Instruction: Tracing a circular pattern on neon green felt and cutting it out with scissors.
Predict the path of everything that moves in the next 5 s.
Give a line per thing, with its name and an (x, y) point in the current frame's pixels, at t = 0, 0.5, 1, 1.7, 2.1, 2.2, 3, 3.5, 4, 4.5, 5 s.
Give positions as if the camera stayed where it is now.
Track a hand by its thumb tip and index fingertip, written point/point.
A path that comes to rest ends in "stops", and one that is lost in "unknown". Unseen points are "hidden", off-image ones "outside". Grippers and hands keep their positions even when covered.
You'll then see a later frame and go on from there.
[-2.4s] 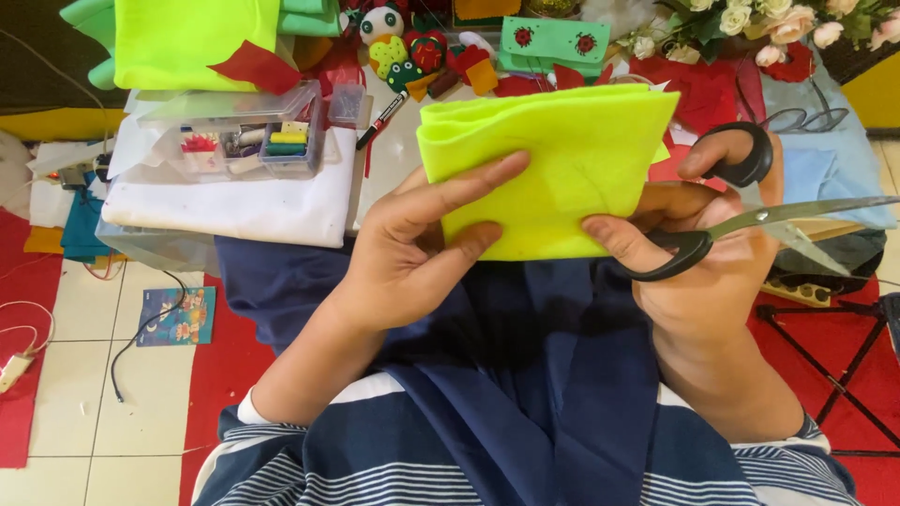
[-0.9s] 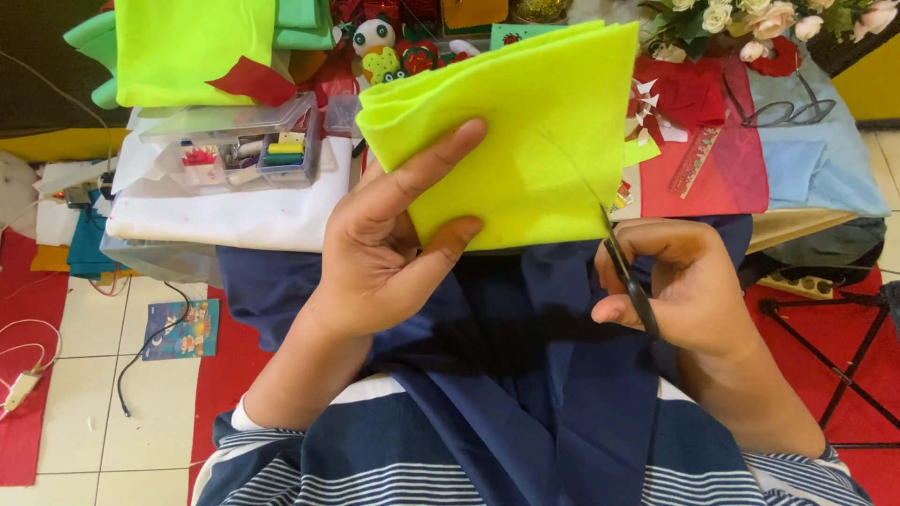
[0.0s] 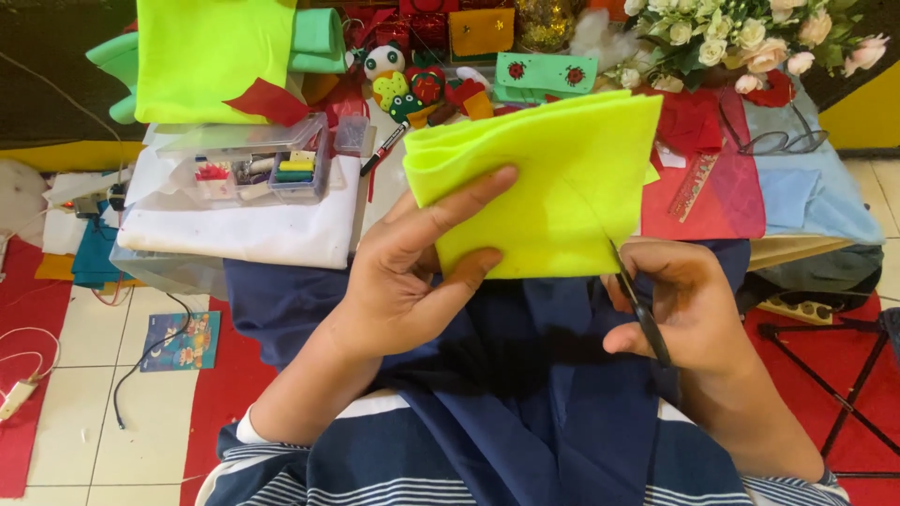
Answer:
folded neon green felt piece: (534, 186) (531, 181) (541, 192) (545, 195) (545, 194) (544, 194) (549, 193) (557, 199) (547, 195) (558, 201) (560, 203)
black-handled scissors: (636, 298) (636, 285) (650, 305) (656, 310) (648, 296) (648, 293) (651, 290) (665, 305) (648, 288) (659, 298) (660, 301)
left hand: (493, 246)/(500, 174) (491, 247)/(491, 173) (498, 253)/(505, 182) (498, 257)/(510, 189) (500, 255)/(512, 185) (501, 254)/(512, 185) (504, 254)/(517, 187) (507, 256)/(525, 192) (505, 256)/(516, 187) (508, 258)/(526, 195) (510, 260)/(528, 197)
right hand: (615, 345)/(651, 301) (607, 332)/(656, 310) (636, 350)/(631, 297) (643, 352)/(631, 266) (632, 341)/(658, 315) (631, 339)/(662, 316) (631, 336)/(669, 308) (646, 346)/(651, 253) (629, 332)/(659, 314) (643, 338)/(636, 269) (639, 341)/(651, 250)

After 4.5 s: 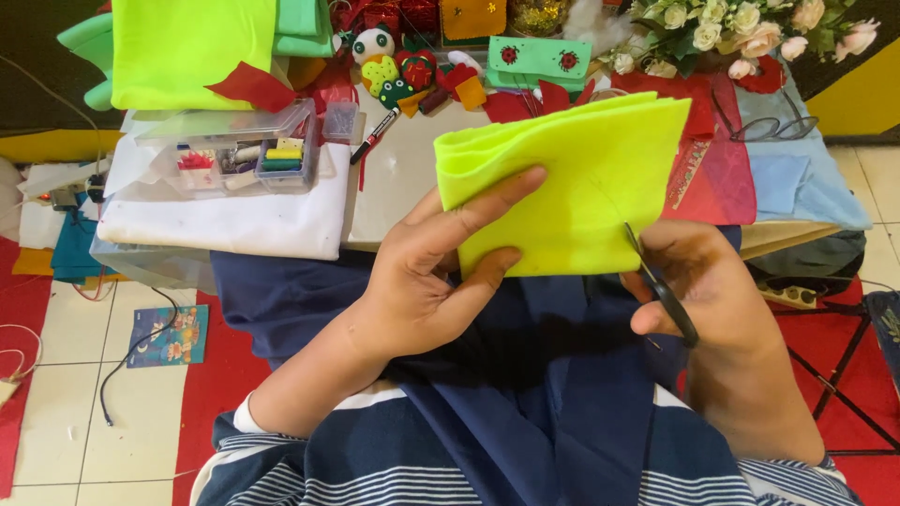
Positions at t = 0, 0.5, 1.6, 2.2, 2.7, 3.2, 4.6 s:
folded neon green felt piece: (560, 186) (562, 188) (556, 189) (569, 197) (562, 194) (572, 201) (575, 216)
left hand: (508, 245)/(527, 180) (510, 247)/(530, 181) (508, 252)/(525, 184) (514, 253)/(538, 191) (511, 252)/(530, 185) (517, 256)/(546, 192) (521, 262)/(551, 203)
right hand: (642, 325)/(635, 255) (638, 327)/(649, 236) (636, 325)/(635, 268) (640, 331)/(641, 244) (632, 316)/(652, 296) (642, 325)/(624, 246) (641, 326)/(626, 236)

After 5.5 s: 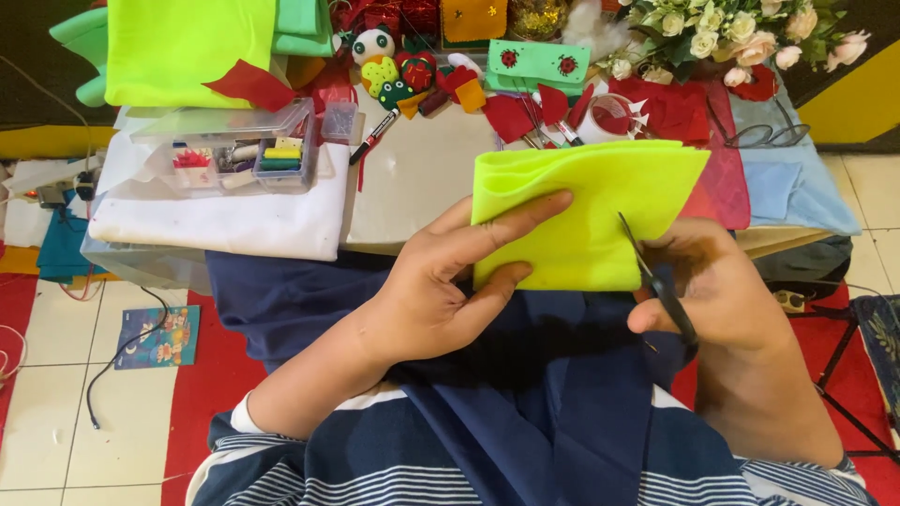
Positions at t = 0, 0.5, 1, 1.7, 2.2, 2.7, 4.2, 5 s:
folded neon green felt piece: (581, 215) (583, 221) (579, 221) (577, 222) (583, 230) (573, 229) (570, 242) (564, 242)
black-handled scissors: (655, 278) (657, 281) (650, 276) (647, 274) (652, 275) (643, 262) stops
left hand: (523, 261)/(559, 201) (524, 263)/(564, 207) (520, 263)/(559, 205) (518, 264)/(559, 207) (523, 266)/(565, 211) (517, 266)/(556, 207) (524, 271)/(570, 215) (520, 270)/(564, 214)
right hand: (640, 326)/(624, 239) (635, 321)/(609, 231) (632, 316)/(631, 248) (627, 318)/(599, 230) (632, 314)/(598, 222) (622, 306)/(594, 228) (627, 302)/(581, 194) (624, 302)/(588, 198)

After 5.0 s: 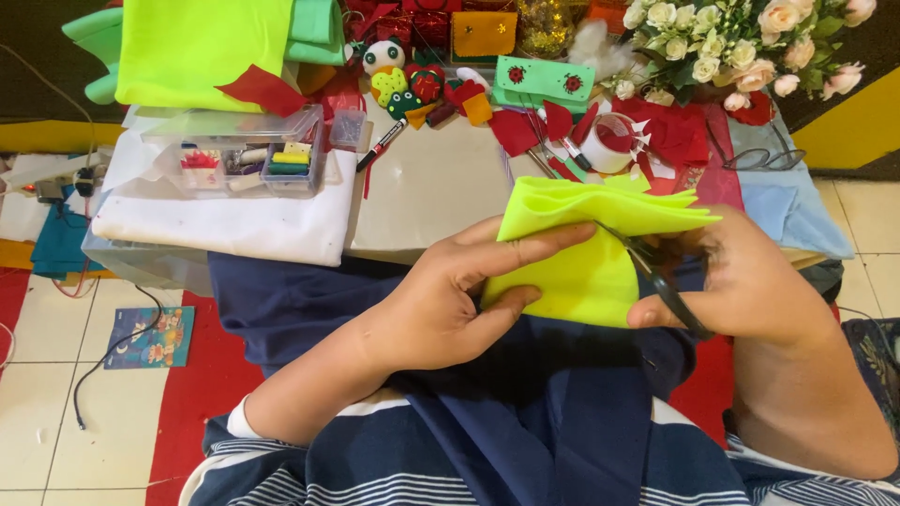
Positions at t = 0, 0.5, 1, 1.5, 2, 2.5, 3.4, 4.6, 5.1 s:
folded neon green felt piece: (577, 256) (573, 254) (568, 257) (569, 263) (568, 267) (569, 274) (563, 285) (556, 275) (559, 273)
left hand: (531, 282)/(578, 229) (530, 283)/(578, 230) (525, 285)/(577, 231) (524, 280)/(567, 245) (524, 277)/(569, 236) (522, 285)/(574, 246) (520, 291)/(565, 261) (513, 290)/(558, 242) (518, 283)/(563, 243)
right hand: (631, 317)/(597, 214) (635, 311)/(597, 223) (629, 307)/(598, 219) (643, 315)/(606, 235) (634, 322)/(585, 237) (628, 329)/(576, 241) (632, 320)/(634, 284) (628, 324)/(668, 286) (624, 324)/(626, 264)

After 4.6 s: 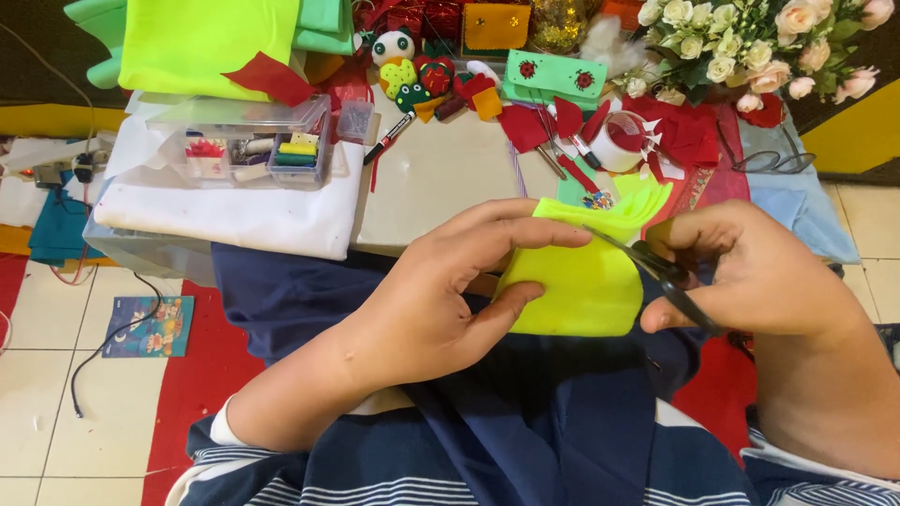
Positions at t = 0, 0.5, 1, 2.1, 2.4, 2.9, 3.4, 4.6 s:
folded neon green felt piece: (577, 274) (581, 273) (585, 256) (594, 273) (593, 280) (591, 284) (582, 279) (561, 236)
black-handled scissors: (651, 267) (650, 265) (651, 243) (656, 258) (655, 260) (654, 258) (650, 257) (623, 217)
left hand: (531, 288)/(580, 241) (537, 282)/(587, 243) (543, 265)/(595, 223) (549, 282)/(611, 244) (550, 289)/(617, 257) (546, 288)/(593, 256) (541, 282)/(597, 245) (526, 234)/(583, 196)
right hand: (641, 325)/(682, 288) (637, 325)/(639, 265) (636, 307)/(634, 241) (630, 311)/(706, 267) (633, 325)/(701, 267) (634, 316)/(712, 269) (632, 323)/(694, 278) (613, 267)/(663, 242)

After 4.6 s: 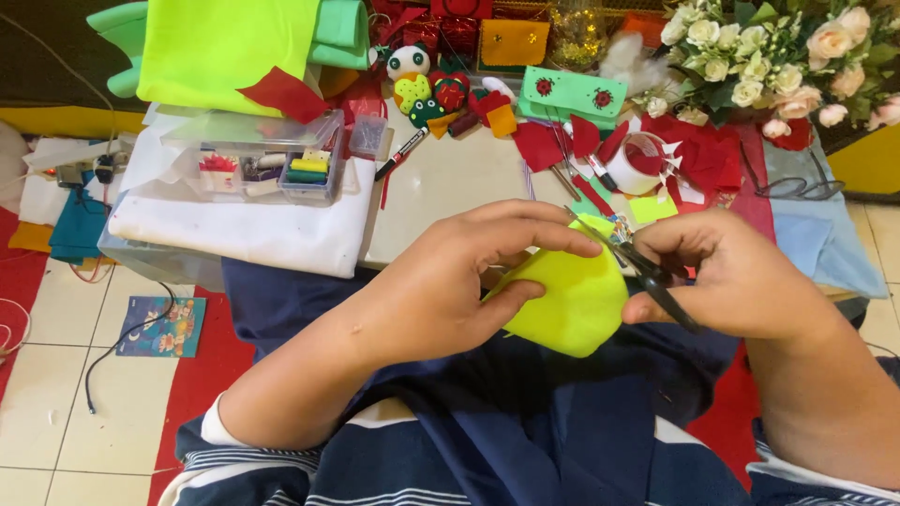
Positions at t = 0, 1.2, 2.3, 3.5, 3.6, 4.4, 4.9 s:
folded neon green felt piece: (568, 292) (540, 186) (531, 185) (530, 195) (529, 194) (515, 143) (512, 139)
black-handled scissors: (636, 263) (596, 187) (583, 167) (584, 170) (581, 168) (613, 157) (656, 152)
left hand: (532, 285)/(593, 255) (516, 173)/(563, 146) (514, 166)/(549, 134) (515, 175)/(552, 141) (516, 174)/(552, 141) (490, 137)/(486, 89) (482, 149)/(461, 95)
right hand: (623, 316)/(677, 291) (580, 217)/(613, 211) (555, 193)/(581, 196) (554, 193)/(594, 200) (553, 191)/(593, 197) (569, 181)/(590, 150) (586, 162)/(623, 134)

